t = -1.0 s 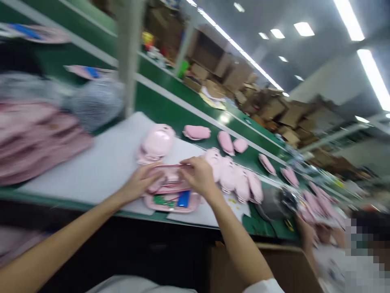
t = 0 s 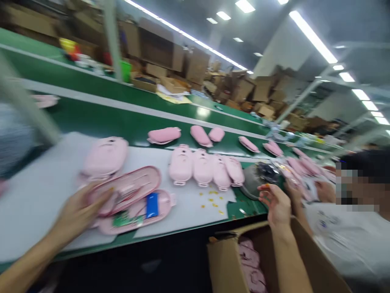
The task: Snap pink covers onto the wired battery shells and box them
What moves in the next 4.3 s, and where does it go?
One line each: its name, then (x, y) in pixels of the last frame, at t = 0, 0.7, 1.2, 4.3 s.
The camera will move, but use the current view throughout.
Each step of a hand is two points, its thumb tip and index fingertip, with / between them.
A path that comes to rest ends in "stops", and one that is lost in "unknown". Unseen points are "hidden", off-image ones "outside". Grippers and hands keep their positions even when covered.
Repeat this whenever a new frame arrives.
pink oval cover: (125, 190) (92, 201) (96, 212) (117, 138)
pink wired battery shell: (41, 101) (41, 101) (41, 101) (145, 205)
left hand: (115, 189)/(114, 182) (95, 202)/(107, 193) (99, 223)/(111, 201) (104, 223)/(109, 227)
right hand: (270, 187)/(265, 187) (102, 216)/(109, 221) (134, 193)/(146, 187) (165, 201)/(158, 187)

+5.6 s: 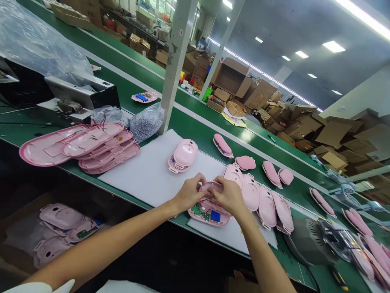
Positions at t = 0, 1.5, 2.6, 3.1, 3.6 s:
pink oval cover: (211, 192) hidden hidden (220, 187) (215, 186)
right hand: (215, 189)/(215, 187) (340, 250)/(339, 253) (352, 248)/(332, 247) (333, 239)/(332, 241) (204, 195)/(204, 199)

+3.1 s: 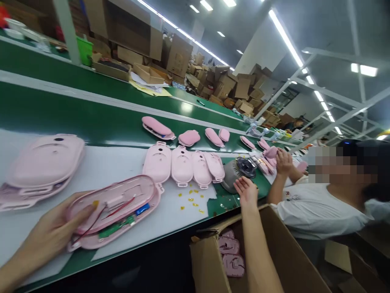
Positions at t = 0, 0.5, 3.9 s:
pink oval cover: (113, 203) (122, 198) (147, 129)
pink wired battery shell: (46, 163) (46, 163) (126, 206)
left hand: (102, 205)/(106, 190) (88, 212)/(96, 200) (103, 192)/(97, 188)
right hand: (246, 178)/(246, 180) (92, 230)/(97, 234) (290, 262)/(284, 260)

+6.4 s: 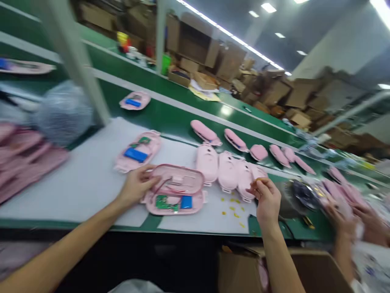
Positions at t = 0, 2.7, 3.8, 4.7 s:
pink oval cover: (177, 178) (164, 178) (164, 177) (161, 216)
pink wired battery shell: (175, 203) (175, 203) (175, 203) (165, 218)
left hand: (161, 180)/(158, 171) (160, 172)/(158, 175) (150, 180)/(153, 180) (140, 217)/(159, 207)
right hand: (253, 180)/(253, 183) (292, 185)/(280, 184) (151, 196)/(155, 202) (171, 228)/(170, 182)

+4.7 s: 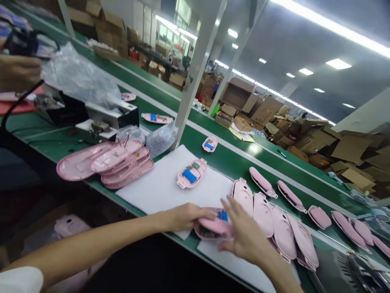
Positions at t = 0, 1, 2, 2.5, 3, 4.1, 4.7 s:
pink oval cover: (214, 225) (264, 176) stops
pink wired battery shell: (212, 231) (264, 183) stops
pink oval cover: hidden hidden hidden hidden outside (221, 193) (217, 195)
pink wired battery shell: (210, 144) hidden (217, 217) (219, 218) (216, 218) stops
right hand: (221, 240)/(224, 200) (360, 244)/(351, 228) unknown

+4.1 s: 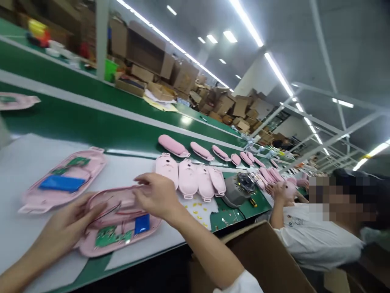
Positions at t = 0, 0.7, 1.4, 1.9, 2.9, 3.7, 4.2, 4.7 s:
pink oval cover: (119, 203) (112, 210) (104, 218) (110, 217) (101, 222) (102, 215) (121, 207) (136, 201)
right hand: (143, 190)/(144, 183) (255, 185)/(255, 190) (105, 206)/(106, 208) (108, 206)/(121, 194) (105, 211)/(110, 211) (123, 202)/(125, 195) (258, 188)/(254, 192) (230, 191)/(229, 190)

